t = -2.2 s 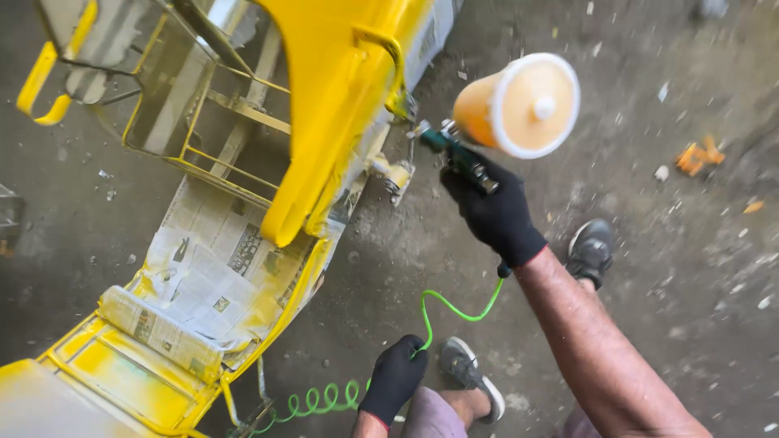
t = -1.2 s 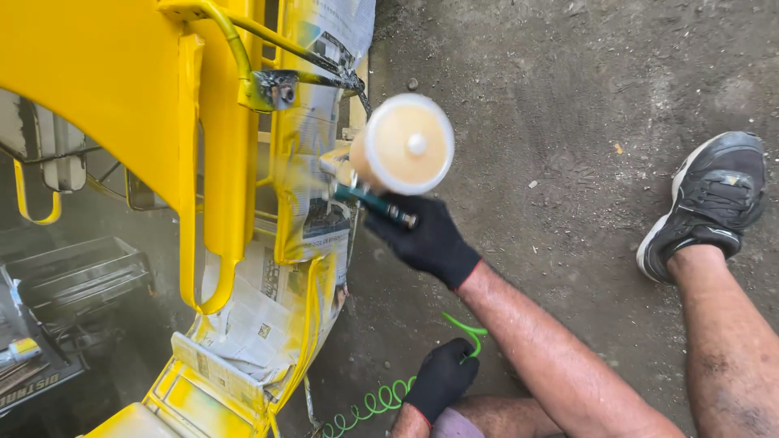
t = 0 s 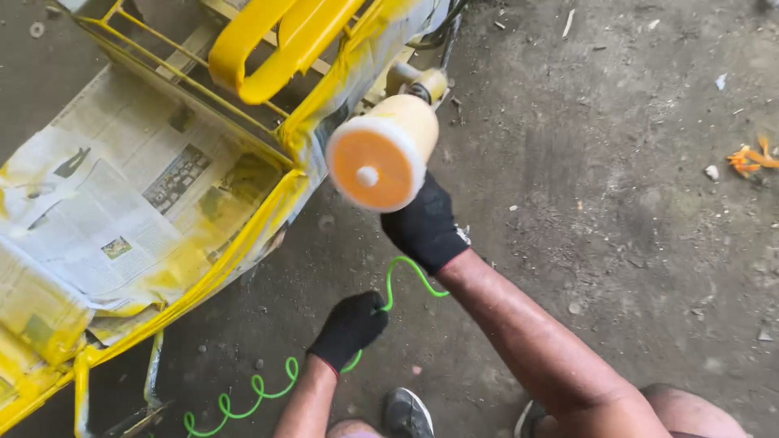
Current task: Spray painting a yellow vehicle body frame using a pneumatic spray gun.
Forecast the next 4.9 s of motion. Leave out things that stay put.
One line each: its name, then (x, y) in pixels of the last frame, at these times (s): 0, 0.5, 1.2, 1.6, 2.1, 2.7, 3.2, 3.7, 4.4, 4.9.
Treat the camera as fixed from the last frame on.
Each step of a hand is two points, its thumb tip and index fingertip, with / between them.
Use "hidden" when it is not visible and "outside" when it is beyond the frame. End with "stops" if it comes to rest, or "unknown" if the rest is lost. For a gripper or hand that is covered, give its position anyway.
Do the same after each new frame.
spray gun with paint cup: (389, 152) (316, 202) (443, 150) (442, 152) (677, 4) outside outside outside outside outside
green coiled air hose: (292, 371) (336, 357) (287, 383) (280, 419) (447, 328) (596, 173) (498, 193) (545, 138) (595, 73) (573, 72)
left hand: (382, 315)/(380, 312) (359, 305)/(356, 304) (377, 331)/(374, 328) (361, 389)/(360, 385) (447, 405)/(446, 399) (603, 211)/(593, 208) (596, 204)/(588, 205) (586, 168)/(579, 168) (644, 73)/(633, 76) (668, 87)/(661, 96)
right hand: (388, 200)/(382, 183) (326, 224)/(330, 191) (386, 190)/(398, 162) (377, 194)/(390, 165) (606, 49)/(599, 45) outside outside outside outside outside

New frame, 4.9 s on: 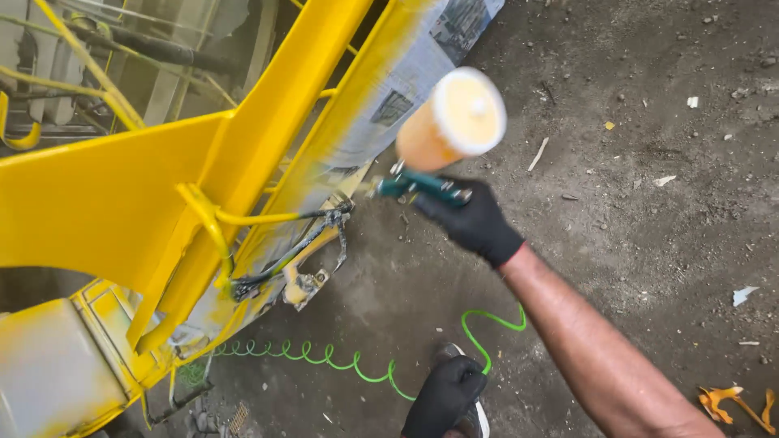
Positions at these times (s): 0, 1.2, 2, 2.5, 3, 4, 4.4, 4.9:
spray gun with paint cup: (432, 146) (297, 224) (248, 367) (240, 359) (154, 380) (142, 402) outside outside
green coiled air hose: (358, 363) (309, 429) outside (220, 436) outside outside outside outside
left hand: (480, 381)/(481, 380) outside outside outside outside outside outside outside
right hand: (419, 201)/(422, 197) (275, 297)/(290, 268) (228, 400)/(235, 378) (223, 388)/(230, 368) (163, 419)/(169, 404) (154, 432)/(159, 423) outside outside

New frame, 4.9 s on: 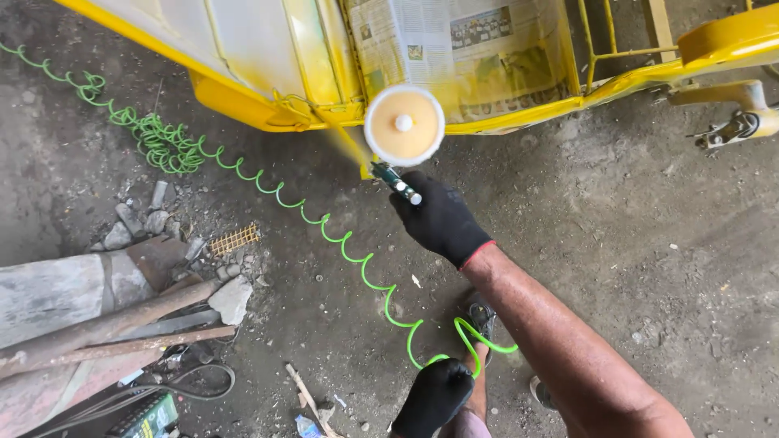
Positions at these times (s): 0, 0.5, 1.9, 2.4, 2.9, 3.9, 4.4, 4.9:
spray gun with paint cup: (399, 144) (378, 106) hidden outside hidden hidden hidden outside
green coiled air hose: (280, 195) (252, 188) hidden hidden (611, 310) (663, 290) (714, 270) (596, 217)
right hand: (396, 202)/(398, 186) (376, 177)/(377, 166) unknown

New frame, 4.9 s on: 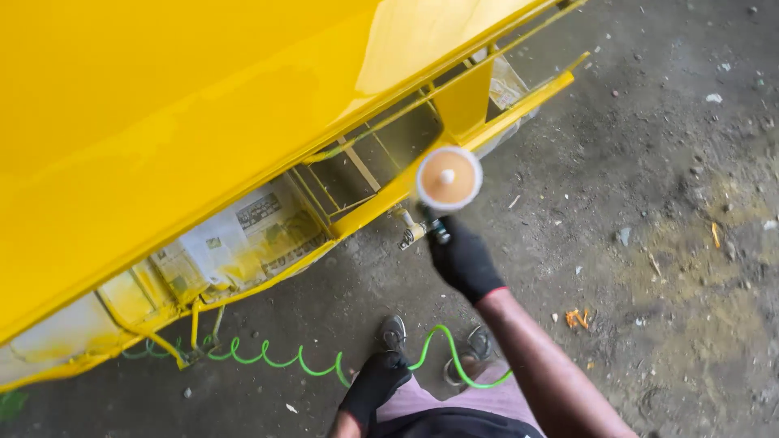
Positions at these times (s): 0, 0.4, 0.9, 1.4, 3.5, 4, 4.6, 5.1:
spray gun with paint cup: (443, 192) (436, 224) (520, 207) (451, 279) (547, 217) (631, 150) (661, 107) (645, 116)
green coiled air hose: (299, 359) (301, 372) (322, 339) (357, 368) hidden hidden (539, 257) (547, 248)
left hand: (409, 374)/(404, 373) (382, 364)/(381, 365) (399, 360)/(398, 357) (408, 384)/(403, 383) unknown
right hand: (430, 236)/(434, 222) (420, 254)/(422, 246) (486, 225)/(490, 220) (441, 298)/(437, 289) (535, 232)/(531, 225) (601, 163)/(603, 159) (644, 119)/(642, 118) (636, 127)/(631, 124)

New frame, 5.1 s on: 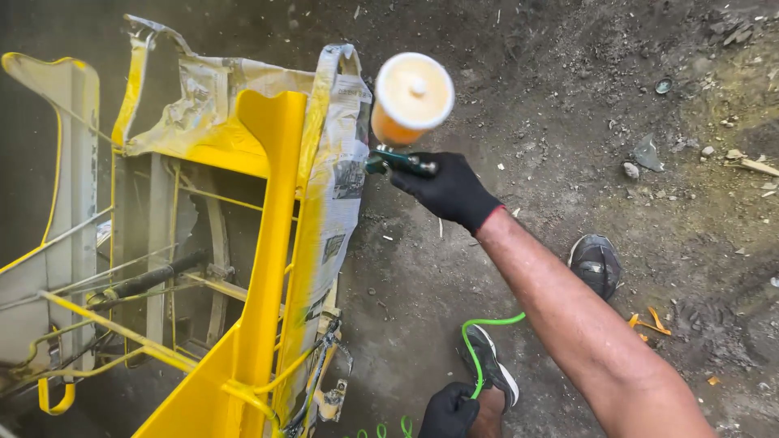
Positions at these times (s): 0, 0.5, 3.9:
spray gun with paint cup: (402, 122) (423, 105) hidden
green coiled air hose: (472, 353) (434, 305) hidden
left hand: (473, 403)/(476, 392) (459, 353)/(460, 347) unknown
right hand: (394, 175)/(395, 158) (406, 134)/(404, 136) unknown

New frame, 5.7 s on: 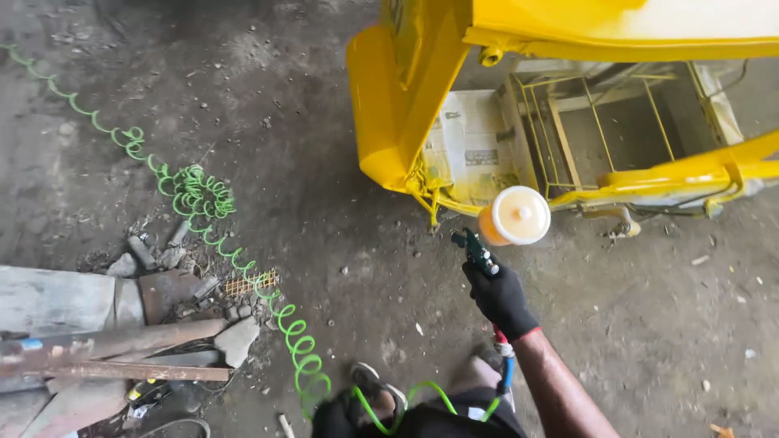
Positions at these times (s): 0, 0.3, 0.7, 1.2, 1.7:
spray gun with paint cup: (497, 231) (468, 208) (454, 171) (528, 129) (462, 176)
green coiled air hose: hidden (225, 228) (240, 211) (235, 216) (255, 219)
right hand: (467, 265)/(469, 259) (423, 243)/(435, 227) (400, 190)/(417, 168) (456, 165)/(472, 133) (446, 209)/(449, 192)

